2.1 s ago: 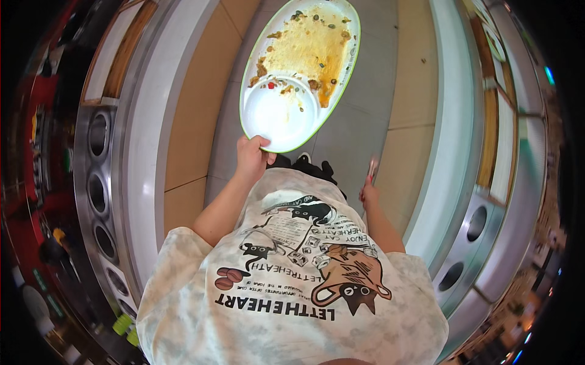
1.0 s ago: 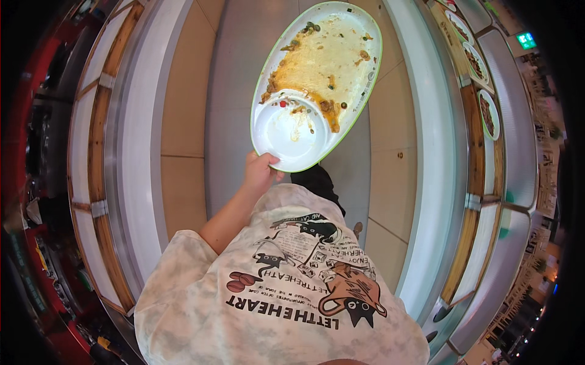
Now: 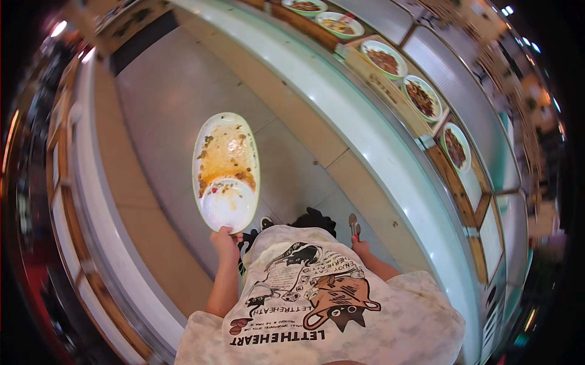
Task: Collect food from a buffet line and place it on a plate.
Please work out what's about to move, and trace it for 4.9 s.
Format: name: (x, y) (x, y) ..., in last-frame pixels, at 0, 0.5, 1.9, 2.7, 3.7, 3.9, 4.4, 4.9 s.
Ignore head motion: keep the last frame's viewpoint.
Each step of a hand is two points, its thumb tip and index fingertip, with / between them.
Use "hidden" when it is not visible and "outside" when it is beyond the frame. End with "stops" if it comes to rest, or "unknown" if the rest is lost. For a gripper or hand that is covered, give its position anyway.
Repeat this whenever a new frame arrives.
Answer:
white oval plate with green rim: (227, 172) (284, 176) (268, 52) (267, 41) stops
metal tongs with red handles: (355, 230) (361, 228) (358, 145) (345, 48) (339, 54) (344, 54) (350, 52) (312, 75)
yellow egg dumpling: hidden hidden hidden hidden (326, 49) (328, 43) (330, 28) (291, 35)
left hand: (228, 228)/(228, 224) (258, 225)/(260, 223) (224, 97)/(224, 99) (215, 140)/(218, 140) (219, 157)/(220, 159) stops
right hand: (354, 235)/(356, 246) (358, 233)/(363, 243) (362, 157)/(363, 159) (347, 47)/(356, 52) (345, 59)/(352, 65) (350, 61)/(357, 64) (354, 59)/(359, 65) (324, 84)/(324, 88)

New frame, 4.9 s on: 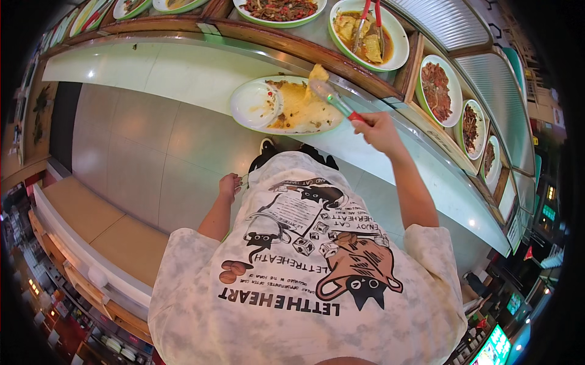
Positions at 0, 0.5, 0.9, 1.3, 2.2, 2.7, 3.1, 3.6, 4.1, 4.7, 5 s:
white oval plate with green rim: (287, 105) (287, 105) (287, 105) (287, 105) (287, 105) (287, 105) (287, 105) (312, 104) (259, 101) (234, 100) (222, 105)
metal tongs with red handles: (340, 104) (326, 113) (391, 71) (380, 66) (395, 76) (313, 107) (330, 116) (353, 147) (320, 109) (295, 92) (283, 82)
yellow egg dumpling: (318, 78) (279, 102) (279, 102) (279, 102) (279, 102) (279, 102) (279, 102) (312, 106) (256, 102) (227, 100) (215, 105)
yellow egg dumpling: hidden hidden hidden (369, 52) (365, 48) (290, 87) (307, 100) (339, 116) (301, 107) (286, 107) (279, 108)
left hand: (235, 176)/(237, 176) (230, 178)/(233, 177) (232, 172)/(234, 172) (232, 181)/(234, 183) (231, 176)/(233, 176) (235, 166)/(236, 164) (234, 156)/(235, 155) (284, 107)/(283, 110) (248, 111)/(249, 114) (235, 122)/(238, 124) (235, 125)/(237, 128)
right hand: (356, 123)/(355, 123) (337, 128)/(343, 127) (398, 90)/(404, 92) (389, 74)/(403, 71) (404, 93)/(402, 101) (326, 126)/(327, 130) (335, 129)/(339, 137) (352, 163)/(348, 171) (324, 127)/(322, 127) (304, 113)/(302, 115) (294, 99)/(294, 100)

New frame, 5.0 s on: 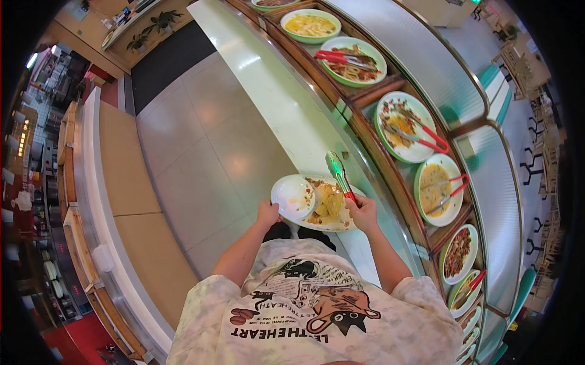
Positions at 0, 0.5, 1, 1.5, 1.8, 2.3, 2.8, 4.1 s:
white oval plate with green rim: (318, 203) (330, 204) (328, 204) (337, 219) (328, 206) (315, 181) (300, 167) (325, 159)
metal tongs with red handles: (342, 181) (354, 197) (368, 217) (351, 203) (345, 193) (354, 196) (333, 183) (388, 114)
yellow egg dumpling: (323, 205) (335, 205) (334, 206) (341, 222) (332, 207) (321, 183) (304, 170) (328, 158)
yellow egg dumpling: (334, 204) (346, 209) (348, 209) (346, 209) (345, 210) (334, 187) (317, 176) (338, 158)
left hand: (278, 205)/(278, 208) (294, 205)/(294, 209) (296, 215)/(296, 221) (306, 230)/(305, 234) (300, 221)/(300, 225) (289, 188)/(287, 192) (265, 172)/(265, 178) (265, 233)/(263, 229)
right hand: (348, 200)/(346, 199) (356, 215)/(355, 215) (368, 233)/(366, 234) (355, 220)/(356, 220) (350, 211)/(350, 209) (353, 215)/(353, 215) (331, 202)/(335, 198) (400, 120)/(403, 115)

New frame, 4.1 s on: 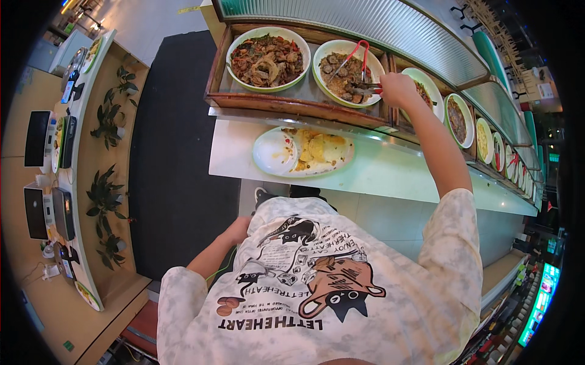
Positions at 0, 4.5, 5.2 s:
metal tongs with red handles: (369, 89) (383, 110) (361, 166)
round brown mushroom: hidden (362, 92) (327, 148)
right hand: (384, 95)/(388, 88) (392, 129)/(389, 133) (367, 180)/(370, 178)

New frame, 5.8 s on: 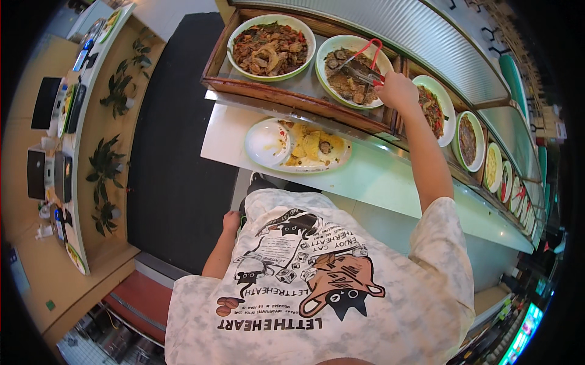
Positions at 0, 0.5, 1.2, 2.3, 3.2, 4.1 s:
metal tongs with red handles: (367, 77) (362, 93) (343, 164) (286, 90) (305, 162) (223, 101)
round brown mushroom: hidden (336, 76) (325, 154) (281, 162) stops
stir-fried meat pieces: hidden hidden hidden (263, 76) (286, 155) (269, 160)
left hand: (239, 213)/(240, 213) (234, 223)/(232, 222) (264, 171)/(264, 172) (214, 173)/(215, 174) (220, 177)/(222, 178) (188, 192)/(192, 193)
right hand: (380, 89)/(391, 85) (378, 109)/(383, 105) (352, 176)/(355, 176) (297, 108)/(311, 106) (311, 173)/(318, 177) (232, 115)/(247, 111)

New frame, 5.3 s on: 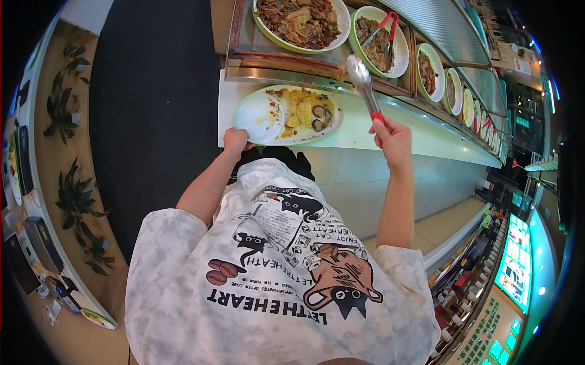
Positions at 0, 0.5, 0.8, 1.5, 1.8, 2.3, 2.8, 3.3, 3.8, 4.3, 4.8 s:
white oval plate with green rim: (288, 115) (294, 117) (303, 96) (281, 135) (204, 199) (153, 203) (127, 202) (103, 182) (104, 181) (104, 188) (88, 158)
metal tongs with red handles: (368, 94) (338, 122) (374, 113) (368, 143) (269, 164) (246, 149) (226, 136) (189, 139) (236, 145) (181, 148) (180, 147)
yellow egg dumpling: (293, 114) (300, 115) (309, 92) (283, 132) (201, 197) (151, 202) (125, 202) (101, 180) (102, 179) (101, 187) (85, 156)
yellow egg dumpling: (304, 113) (311, 112) (316, 90) (291, 123) (206, 185) (151, 191) (124, 191) (100, 170) (102, 169) (101, 179) (85, 148)
round brown mushroom: (319, 111) (327, 112) (335, 86) (309, 114) (206, 180) (144, 186) (119, 184) (96, 162) (100, 158) (98, 168) (85, 137)
round brown mushroom: (317, 125) (326, 127) (335, 100) (315, 125) (220, 183) (157, 183) (129, 182) (104, 161) (109, 159) (107, 170) (93, 140)
stir-fried meat pieces: (327, 117) (342, 100) (351, 90) (323, 114) (208, 189) (146, 192) (118, 184) (95, 158) (101, 152) (102, 160) (90, 130)
stir-fried meat slice: (352, 64) (332, 96) (334, 74) (301, 104) (191, 185) (134, 196) (109, 190) (86, 170) (87, 164) (88, 170) hidden
left hand: (246, 134)/(247, 134) (254, 138)/(255, 136) (273, 120)/(274, 117) (255, 181)/(258, 179) (204, 247)/(205, 241) (171, 248)/(169, 242) (142, 246)/(139, 240) (114, 224)/(113, 219) (109, 226)/(109, 221) (111, 229)/(112, 226) (180, 239)/(180, 242)
right hand: (376, 122)/(372, 120) (341, 132)/(339, 139) (377, 124)/(373, 132) (372, 155)/(368, 158) (280, 173)/(283, 177) (280, 176)/(287, 178) (224, 141)/(232, 146) (195, 147)/(203, 147) (236, 153)/(249, 157) (184, 158)/(193, 153) (184, 158)/(192, 151)

